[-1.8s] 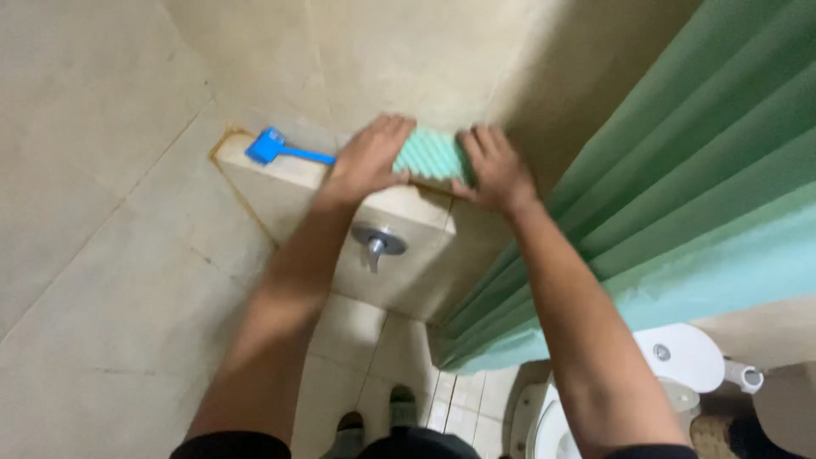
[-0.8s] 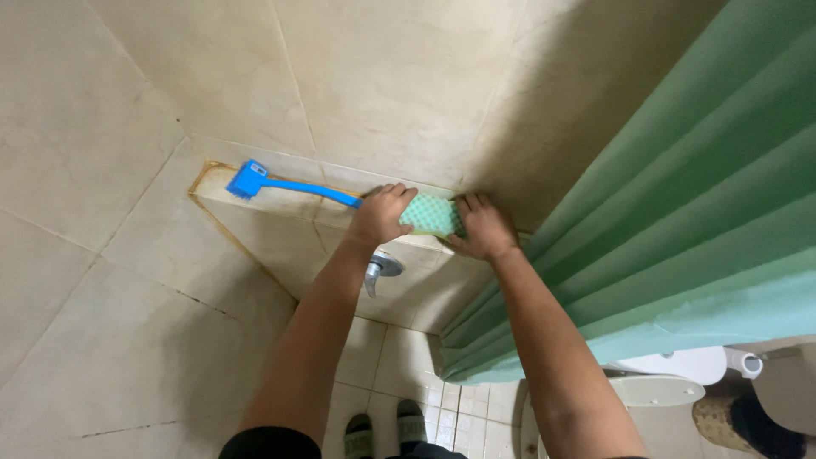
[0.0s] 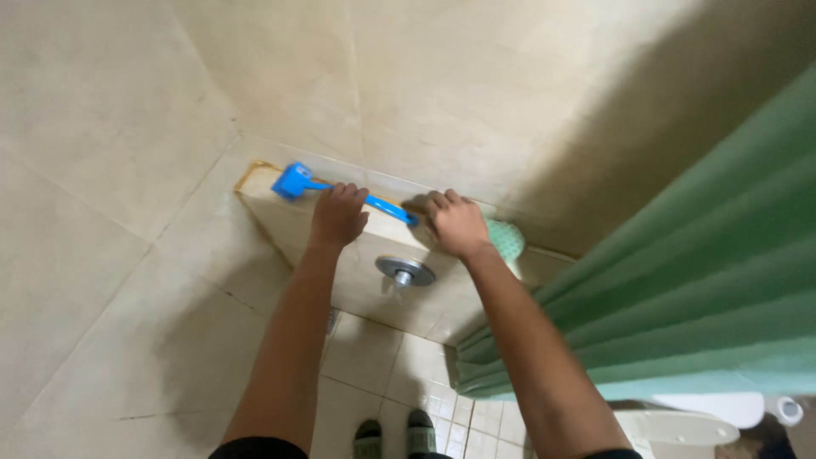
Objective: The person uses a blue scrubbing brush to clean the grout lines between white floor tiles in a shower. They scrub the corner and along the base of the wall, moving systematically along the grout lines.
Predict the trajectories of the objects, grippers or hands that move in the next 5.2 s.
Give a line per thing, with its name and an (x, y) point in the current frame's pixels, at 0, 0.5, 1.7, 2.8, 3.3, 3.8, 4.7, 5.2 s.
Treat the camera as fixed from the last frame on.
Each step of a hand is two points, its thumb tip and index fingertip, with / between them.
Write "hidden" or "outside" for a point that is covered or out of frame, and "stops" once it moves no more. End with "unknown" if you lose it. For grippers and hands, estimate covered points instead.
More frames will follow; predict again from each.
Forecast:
blue scrubbing brush: (339, 191) (276, 127) outside outside outside outside hidden hidden
left hand: (367, 215)/(364, 197) (320, 205)/(314, 188) (193, 269)/(192, 263) (209, 338)/(208, 325) (163, 397)/(136, 389) (125, 390)/(89, 388) outside outside
right hand: (429, 226)/(432, 209) (357, 182)/(359, 173) (225, 274)/(228, 258) (260, 350)/(278, 348) (222, 421)/(246, 415) (166, 436)/(200, 422) outside outside

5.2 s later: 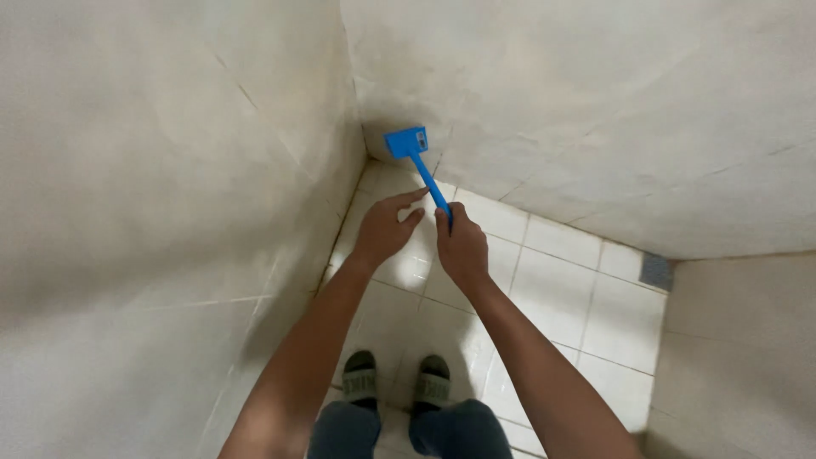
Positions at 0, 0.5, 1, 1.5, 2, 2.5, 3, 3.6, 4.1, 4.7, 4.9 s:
blue scrubbing brush: (426, 176) (363, 143) (355, 131) (360, 120) (355, 127) (373, 145) (358, 139) (357, 123) (347, 136) (355, 115) (357, 116)
left hand: (424, 211)/(427, 187) (372, 166)/(368, 147) (366, 150)/(364, 129) (358, 143)/(367, 117) (347, 144)/(359, 126) (328, 120)/(341, 108) (339, 119)/(351, 106) (340, 115)/(351, 101) (340, 121)/(348, 111) (343, 122)/(339, 121) (348, 129)/(344, 142)
right hand: (439, 210)/(444, 214) (371, 170)/(376, 172) (362, 151)/(374, 155) (365, 139)/(376, 145) (357, 143)/(367, 146) (368, 147)/(370, 158) (350, 145)/(350, 154) (343, 127)/(345, 135) (332, 139)/(334, 146) (351, 112)/(349, 122) (355, 114)/(351, 124)

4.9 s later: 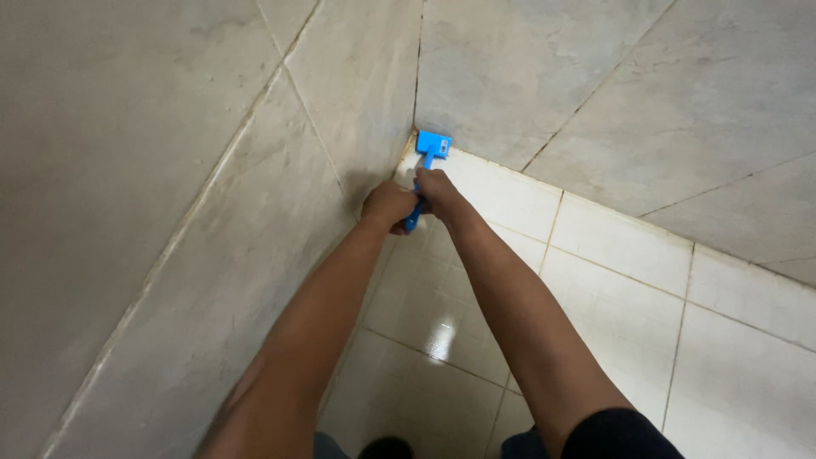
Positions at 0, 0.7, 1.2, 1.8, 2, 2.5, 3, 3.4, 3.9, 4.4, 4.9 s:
blue scrubbing brush: (425, 172) (414, 180) (413, 182) (403, 195) (404, 192) (409, 194) (406, 205) (401, 206) (404, 207) (402, 202) (411, 217)
left hand: (420, 194)/(412, 211) (416, 199)/(400, 212) (409, 201)/(395, 217) (396, 216)/(388, 234) (399, 211)/(388, 230) (400, 215)/(389, 230) (401, 222)/(390, 247) (397, 221)/(390, 244) (401, 222)/(392, 246) (397, 217)/(386, 236) (406, 234)/(395, 258)
right hand: (418, 168)/(412, 179) (414, 174)/(421, 187) (411, 174)/(413, 187) (399, 186)/(404, 196) (401, 184)/(404, 198) (403, 186)/(406, 200) (400, 194)/(406, 205) (398, 193)/(401, 204) (398, 193)/(401, 209) (397, 187)/(402, 197) (409, 205)/(412, 220)

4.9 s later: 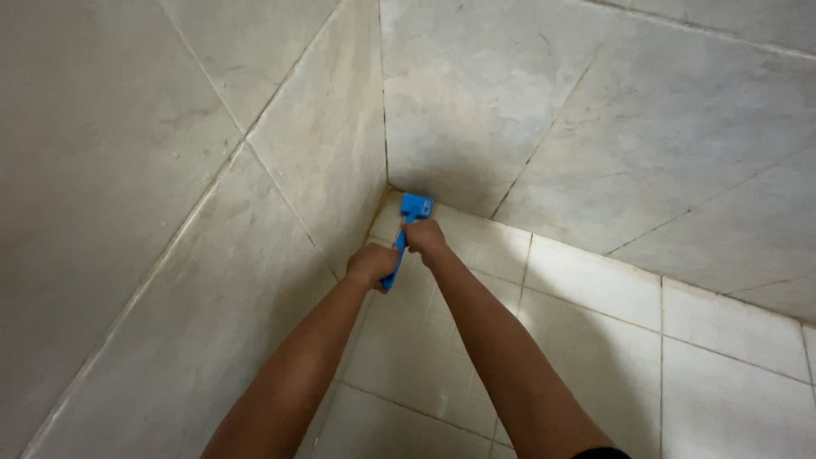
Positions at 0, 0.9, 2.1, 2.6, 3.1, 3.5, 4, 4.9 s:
blue scrubbing brush: (403, 236) (399, 242) (404, 206) (416, 219) (413, 236) (408, 248) (415, 245) (418, 222)
left hand: (398, 250)/(390, 273) (393, 255)/(387, 278) (400, 217)/(393, 245) (409, 232)/(401, 261) (407, 250)/(399, 276) (400, 258)/(393, 282) (407, 257)/(400, 283) (413, 233)/(404, 262)
right hand: (402, 225)/(405, 239) (395, 232)/(400, 242) (402, 197)/(408, 211) (414, 212)/(420, 226) (412, 231)/(418, 243) (404, 234)/(410, 246) (411, 233)/(418, 246) (416, 213)/(422, 227)

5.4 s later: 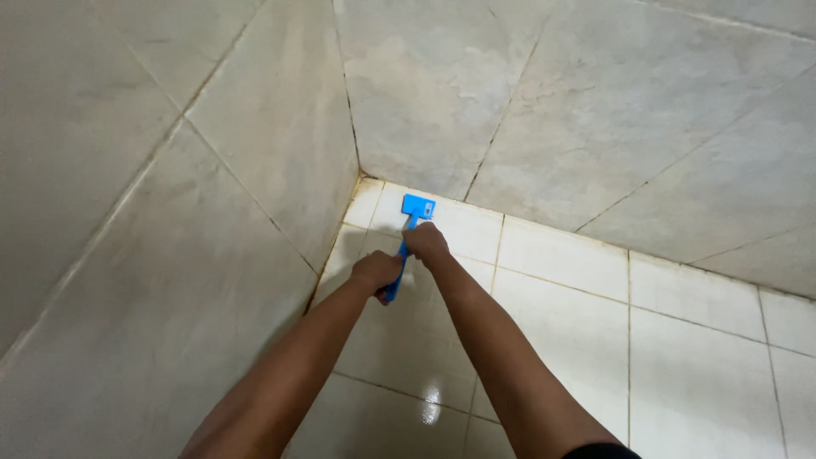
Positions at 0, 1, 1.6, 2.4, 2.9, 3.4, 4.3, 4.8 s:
blue scrubbing brush: (407, 240) (411, 281) (419, 265) (426, 232) (419, 251) (419, 272) (409, 275) (417, 272)
left hand: (401, 255)/(392, 283) (407, 295)/(398, 321) (416, 277)/(405, 301) (423, 244)/(413, 278) (419, 262)/(406, 292) (420, 282)/(407, 310) (406, 285)/(392, 310) (417, 283)/(403, 310)
right hand: (403, 230)/(411, 247) (403, 268)/(414, 284) (416, 254)/(423, 268) (426, 234)/(430, 236) (417, 245)/(425, 256) (415, 260)/(425, 278) (412, 274)/(417, 286) (417, 269)/(423, 277)

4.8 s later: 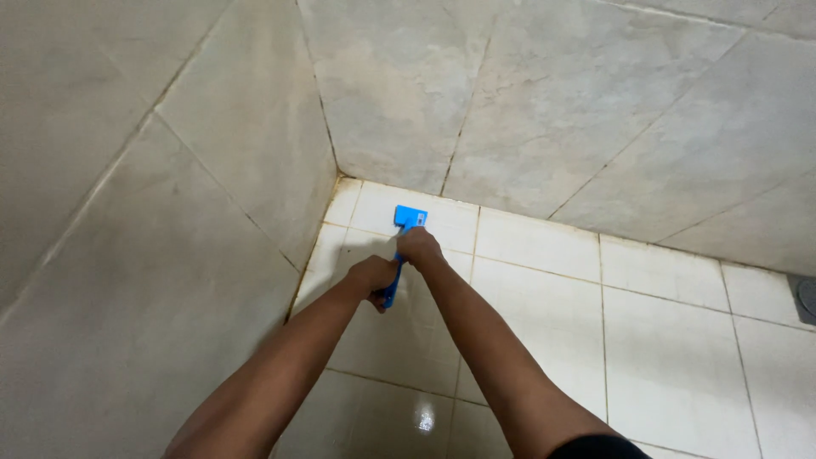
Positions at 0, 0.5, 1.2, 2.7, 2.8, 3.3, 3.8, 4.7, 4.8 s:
blue scrubbing brush: (400, 250) (403, 241) (408, 233) (403, 260) (403, 263) (402, 260) (409, 240) (405, 224) (405, 230)
left hand: (400, 259)/(389, 286) (403, 248)/(392, 281) (407, 241)/(398, 272) (400, 268)/(388, 300) (398, 272)/(386, 300) (400, 267)/(388, 296) (410, 244)/(397, 280) (407, 232)/(395, 265) (406, 241)/(392, 269)
right hand: (401, 249)/(408, 256) (401, 232)/(410, 240) (407, 221)/(419, 226) (406, 253)/(408, 259) (406, 263)/(410, 265) (404, 261)/(410, 263) (405, 239)/(419, 231) (403, 214)/(413, 223) (403, 219)/(413, 226)

